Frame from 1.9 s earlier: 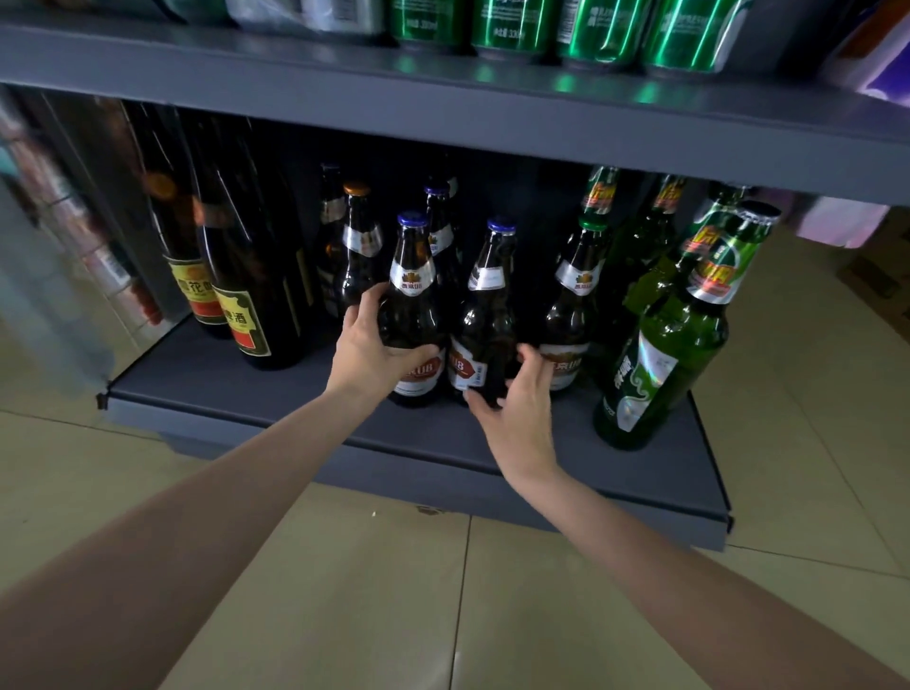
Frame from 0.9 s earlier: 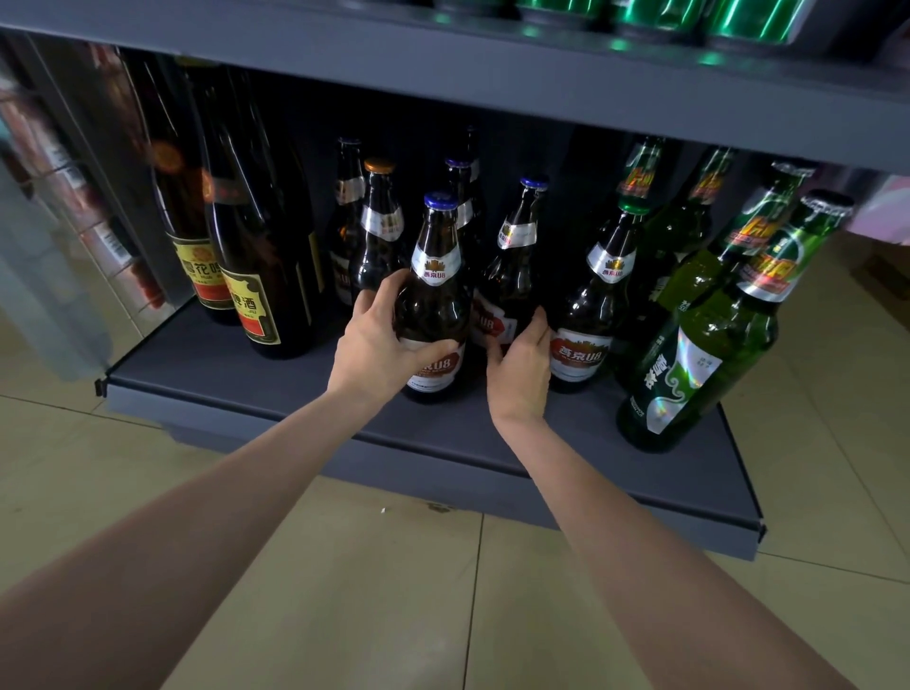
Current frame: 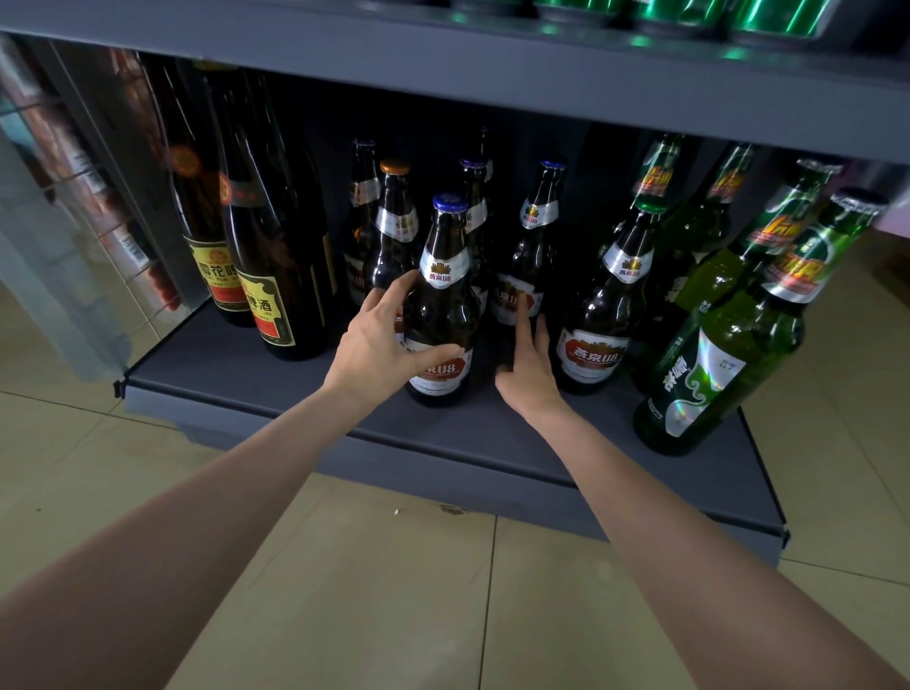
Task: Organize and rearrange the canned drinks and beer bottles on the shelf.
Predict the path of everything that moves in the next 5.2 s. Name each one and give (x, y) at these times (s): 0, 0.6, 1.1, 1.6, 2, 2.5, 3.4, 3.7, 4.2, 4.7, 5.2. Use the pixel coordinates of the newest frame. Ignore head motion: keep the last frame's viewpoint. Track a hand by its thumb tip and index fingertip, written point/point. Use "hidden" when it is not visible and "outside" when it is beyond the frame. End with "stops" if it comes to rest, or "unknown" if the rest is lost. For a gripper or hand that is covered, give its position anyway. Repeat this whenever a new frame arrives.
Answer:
brown beer bottle with blue cap: (526, 256) (551, 205) stops
brown beer bottle with green cap: (606, 306) (606, 306) (605, 307) (534, 297) (526, 291) stops
green Snow beer bottle: (735, 337) (735, 337) (735, 337) (735, 337) (735, 337) (735, 337) (627, 303) (632, 303) (624, 294) (627, 281) (630, 273)
green Snow beer bottle: (722, 276) (722, 276) (722, 276) (722, 276) (722, 276) (722, 276) (722, 276) (722, 276) (723, 292) (715, 294) (709, 285)
left hand: (458, 347)/(418, 266) (462, 346)/(420, 269) (466, 346)/(419, 272) (455, 371)/(407, 287) (441, 363)/(406, 315) (569, 378)/(549, 352) (597, 351)/(581, 313) (607, 373)/(581, 320) (610, 398)/(565, 328) (617, 373)/(568, 313) (615, 369)/(567, 310)
right hand: (507, 367)/(524, 289) (510, 377)/(538, 312) (558, 350)/(635, 313) (496, 338)/(558, 308) (502, 364)/(557, 319) (671, 475)/(708, 448) (588, 389)/(612, 345) (595, 395)/(613, 349) (653, 387)/(693, 341) (639, 370)/(692, 352) (633, 367)/(683, 352)

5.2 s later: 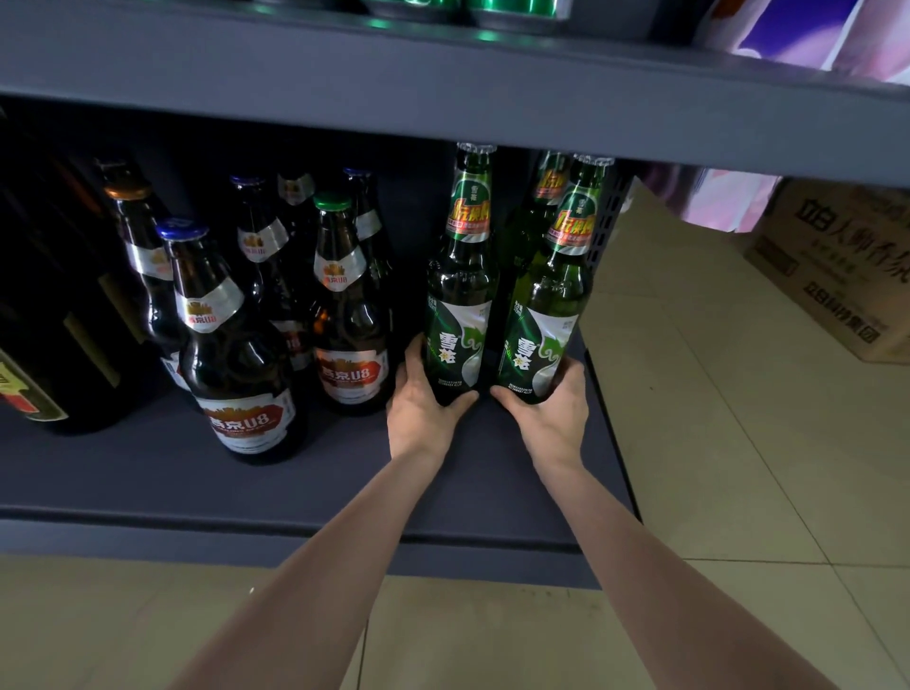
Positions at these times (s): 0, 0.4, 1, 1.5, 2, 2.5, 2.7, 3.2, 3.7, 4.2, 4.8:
brown beer bottle with blue cap: (232, 359) (232, 359) (232, 359) (232, 359) (232, 359) (232, 359) (230, 358) (246, 353) (250, 357) (249, 358) (447, 352)
green Snow beer bottle: (461, 289) (461, 287) (463, 283) (462, 276) (460, 278) (452, 263) stops
green Snow beer bottle: (549, 293) (546, 291) (542, 288) (539, 281) (540, 284) (532, 286) stops
left hand: (474, 392)/(417, 332) (475, 391)/(417, 332) (476, 385)/(419, 326) (476, 375)/(418, 320) (467, 381)/(415, 324) (293, 425)/(298, 426) (243, 428)/(204, 420) (274, 429)/(227, 375) (267, 440)/(217, 379) (216, 411)/(160, 360) (309, 391)/(274, 368)
right hand: (492, 387)/(543, 363) (491, 384)/(541, 359) (490, 382)/(539, 356) (492, 378)/(533, 342) (492, 382)/(536, 345) (348, 389)/(391, 332) (314, 370)/(381, 315) (331, 356)/(399, 310) (318, 397)/(369, 340) (207, 421)/(276, 346) (405, 408)/(459, 352)

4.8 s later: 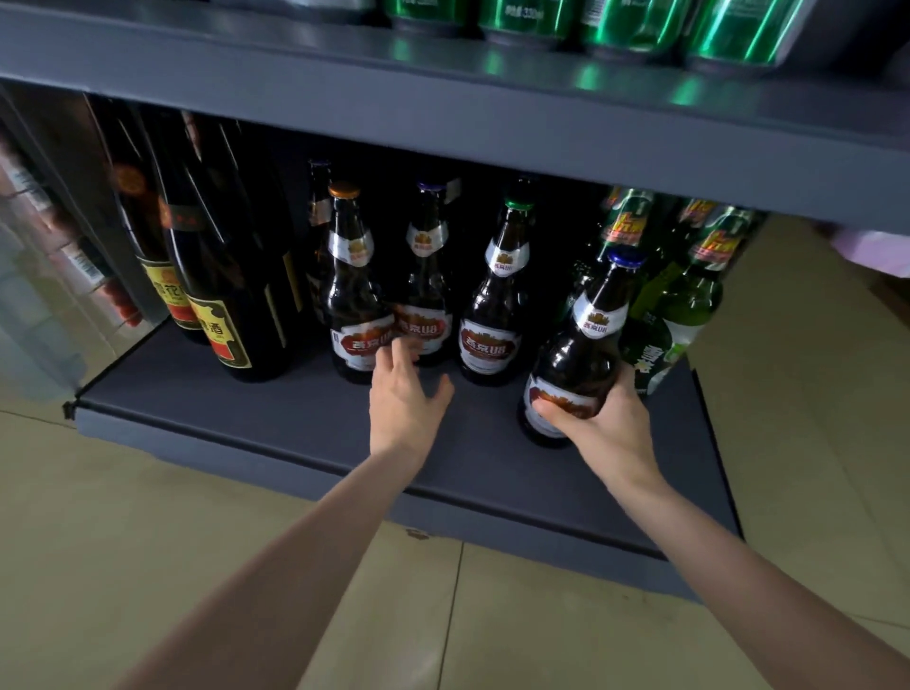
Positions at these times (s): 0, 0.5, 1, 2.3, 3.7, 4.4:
brown beer bottle with orange cap: (358, 294) (362, 291) (348, 291) (330, 302) (427, 299) (427, 296)
brown beer bottle with blue cap: (424, 282) (424, 282) (368, 275) (404, 260) (418, 231) (418, 231)
left hand: (445, 375)/(416, 350) (382, 343)/(335, 315) (382, 344)/(329, 287) (356, 356)/(322, 300) (444, 358)/(399, 303) (440, 360)/(400, 306)
right hand: (534, 404)/(586, 359) (437, 401)/(471, 379) (406, 353)/(431, 315) (403, 327)/(439, 287) (519, 394)/(581, 378) (515, 410)/(569, 379)

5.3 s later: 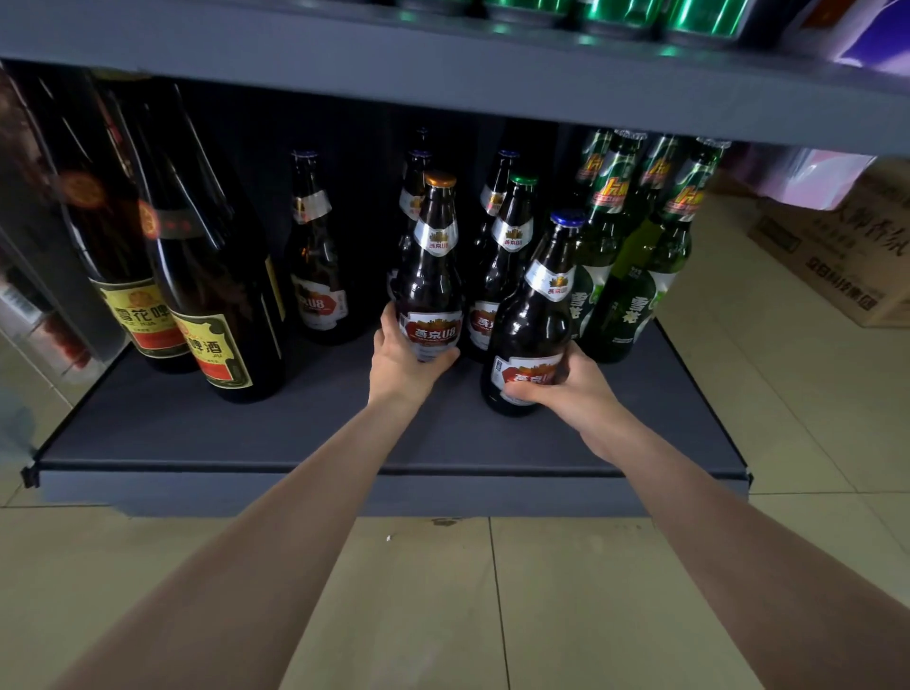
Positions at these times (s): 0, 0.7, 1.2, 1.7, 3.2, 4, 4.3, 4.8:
brown beer bottle with blue cap: (533, 324) (518, 320) (518, 319) (508, 298) (499, 288) stops
brown beer bottle with blue cap: (318, 259) (318, 259) (318, 259) (318, 259) (318, 259) (326, 252) (333, 257) (334, 284)
left hand: (456, 346)/(394, 295) (452, 341)/(394, 293) (451, 342)/(394, 295) (455, 342)/(397, 297) (436, 353)/(379, 302) (251, 394)/(213, 388) (247, 378)/(198, 370) (233, 386)/(203, 384)
right hand: (500, 389)/(525, 343) (488, 382)/(530, 348) (488, 378)/(527, 346) (476, 354)/(518, 332) (465, 355)/(508, 324) (285, 292)/(349, 264) (290, 293)/(354, 267) (293, 324)/(350, 286)

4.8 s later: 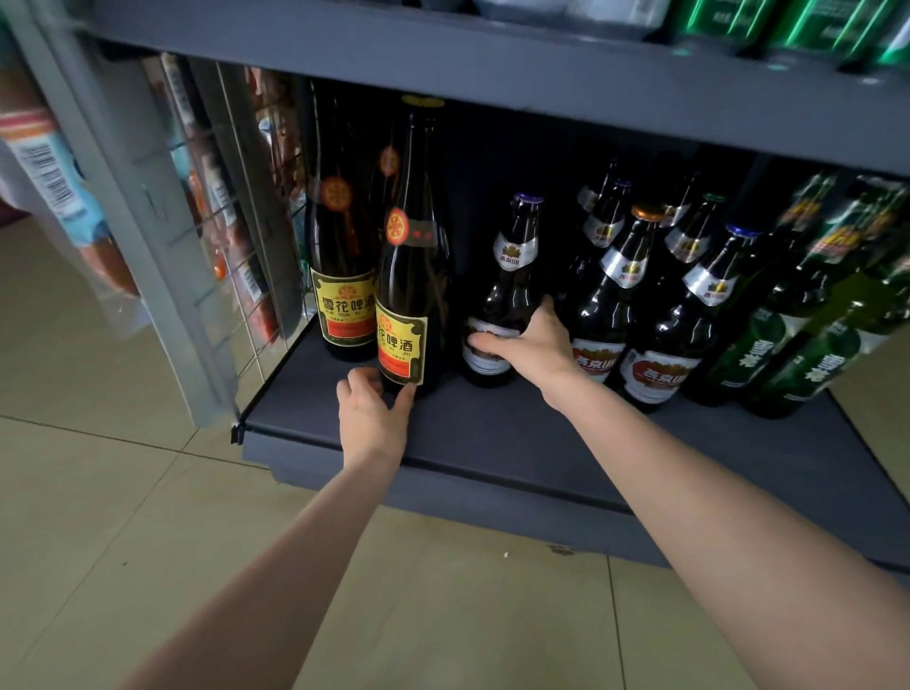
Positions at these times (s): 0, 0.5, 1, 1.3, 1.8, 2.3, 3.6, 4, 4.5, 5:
brown beer bottle with blue cap: (502, 299) (502, 302) (515, 284) (521, 270) (519, 263) (524, 302) stops
green Snow beer bottle: (786, 302) (786, 302) (786, 302) (786, 302) (786, 302) (786, 302) (786, 302) (786, 302) (758, 296) (772, 315)
green Snow beer bottle: (849, 327) (849, 327) (849, 327) (849, 327) (849, 327) (849, 327) (849, 327) (849, 327) (837, 311) (849, 329)
left hand: (405, 383)/(376, 376) (514, 376)/(458, 331) (524, 348)/(468, 311) (527, 331)/(476, 297) (545, 308)/(483, 278) (544, 356)/(475, 316) (566, 398)/(480, 364) (737, 436)/(691, 385) (744, 392)/(682, 346) (754, 413)/(692, 363)
right hand: (470, 333)/(518, 302) (597, 388)/(615, 391) (619, 387)/(680, 366) (619, 380)/(681, 365) (626, 380)/(680, 371) (626, 380)/(686, 372) (630, 390)/(677, 379) (793, 421)/(847, 411) (745, 397)/(798, 393) (760, 417)/(794, 408)

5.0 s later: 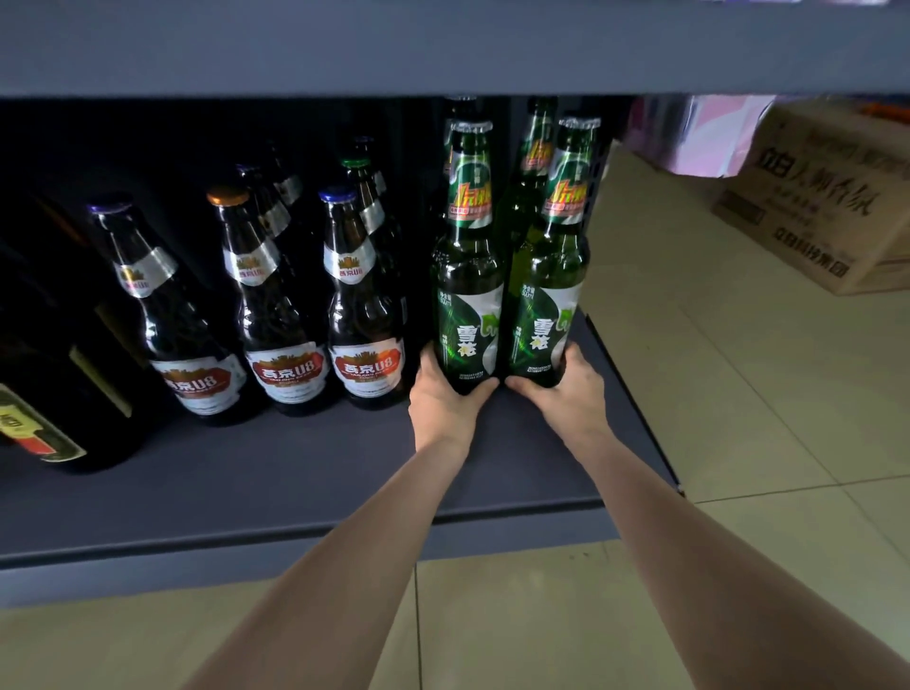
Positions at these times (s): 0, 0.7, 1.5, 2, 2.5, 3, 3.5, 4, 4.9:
green Snow beer bottle: (468, 273) (466, 281) (455, 320) stops
tall dark bottle with yellow label: (36, 363) (36, 363) (36, 363) (36, 363) (46, 310) (56, 306) (37, 308) outside outside
tall dark bottle with yellow label: hidden hidden hidden hidden hidden hidden hidden outside (27, 265)
left hand: (495, 376)/(436, 339) (478, 386)/(423, 360) (381, 435)/(375, 397) (24, 471)/outside outside (26, 399)/outside outside (3, 453)/outside outside
right hand: (506, 377)/(543, 358) (509, 387)/(548, 360) (435, 452)/(461, 406) (43, 444)/(92, 365) (23, 462)/(119, 398) (23, 446)/(122, 396) (13, 454)/(113, 401) (19, 488)/(87, 408) (96, 378)/(171, 332)

